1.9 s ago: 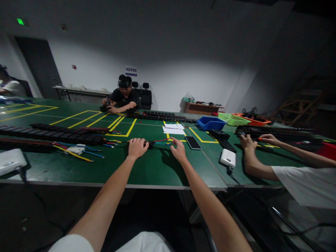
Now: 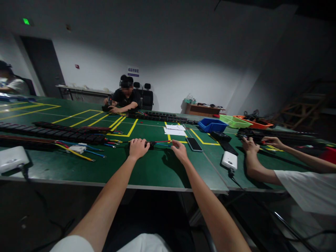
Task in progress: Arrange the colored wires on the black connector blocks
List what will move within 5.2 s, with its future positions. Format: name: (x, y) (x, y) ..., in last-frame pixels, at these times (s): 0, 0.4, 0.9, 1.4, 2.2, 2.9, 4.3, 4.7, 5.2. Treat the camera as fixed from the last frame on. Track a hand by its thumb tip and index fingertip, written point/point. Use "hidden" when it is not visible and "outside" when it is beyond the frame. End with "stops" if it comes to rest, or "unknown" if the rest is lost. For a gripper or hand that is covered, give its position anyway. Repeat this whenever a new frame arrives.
left hand: (148, 145)/(146, 141) (149, 145)/(146, 141) (148, 145)/(146, 141) (149, 145)/(146, 141) (148, 145)/(146, 141) (149, 142)/(146, 143) (149, 146)/(150, 142) (151, 145)/(150, 140) (151, 144)/(154, 140)
right hand: (172, 147)/(171, 141) (172, 146)/(171, 139) (172, 146)/(173, 139) (177, 142)/(179, 135) (179, 144)/(178, 138) (174, 147)/(172, 144) (172, 146)/(169, 143) (172, 141)/(170, 141) (170, 141)/(170, 145)

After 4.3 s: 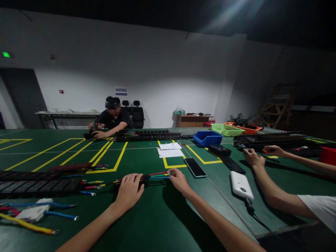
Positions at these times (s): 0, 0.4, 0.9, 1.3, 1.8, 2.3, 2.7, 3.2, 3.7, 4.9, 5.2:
left hand: (143, 184)/(144, 176) (144, 182)/(144, 174) (144, 182)/(148, 174) (144, 182)/(150, 174) stops
right hand: (172, 178)/(167, 173) (170, 171)/(168, 171) (168, 172)/(169, 176) (171, 171)/(170, 174) (171, 174)/(168, 174) (172, 172)/(170, 171) (173, 173)/(169, 166) stops

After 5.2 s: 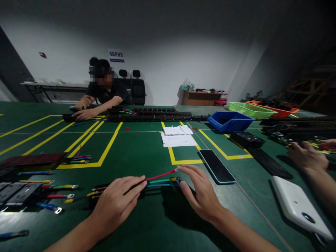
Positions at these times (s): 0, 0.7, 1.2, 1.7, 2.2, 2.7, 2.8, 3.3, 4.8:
right hand: (183, 183)/(177, 170) (185, 188)/(178, 177) (180, 183)/(175, 180) (181, 180)/(177, 177) (183, 178)/(177, 170) (182, 182)/(177, 177) (181, 182)/(175, 178) (178, 184)/(172, 174) (180, 183)/(174, 180)

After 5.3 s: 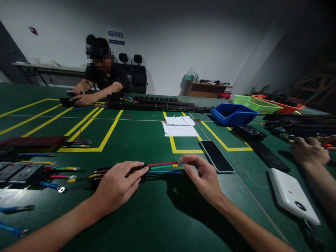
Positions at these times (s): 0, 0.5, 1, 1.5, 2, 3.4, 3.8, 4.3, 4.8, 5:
right hand: (186, 165)/(182, 160) (185, 173)/(179, 161) (182, 168)/(177, 165) (179, 168)/(178, 159) (180, 164)/(180, 166) (189, 165)/(185, 164) (187, 172)/(182, 169) (181, 166)/(180, 168) (185, 168)/(183, 173) (182, 167)/(180, 173)

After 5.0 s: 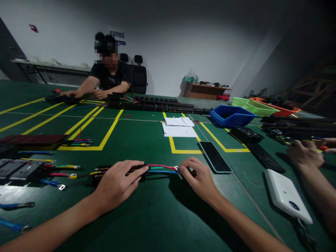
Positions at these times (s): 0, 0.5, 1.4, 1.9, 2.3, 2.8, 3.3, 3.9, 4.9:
right hand: (181, 166)/(179, 172) (179, 170)/(176, 171) (179, 166)/(182, 172) (179, 164)/(181, 164) (179, 164)/(179, 164) (177, 168)/(175, 165) (180, 164)/(177, 163) (182, 166)/(178, 156) (180, 167)/(180, 168)

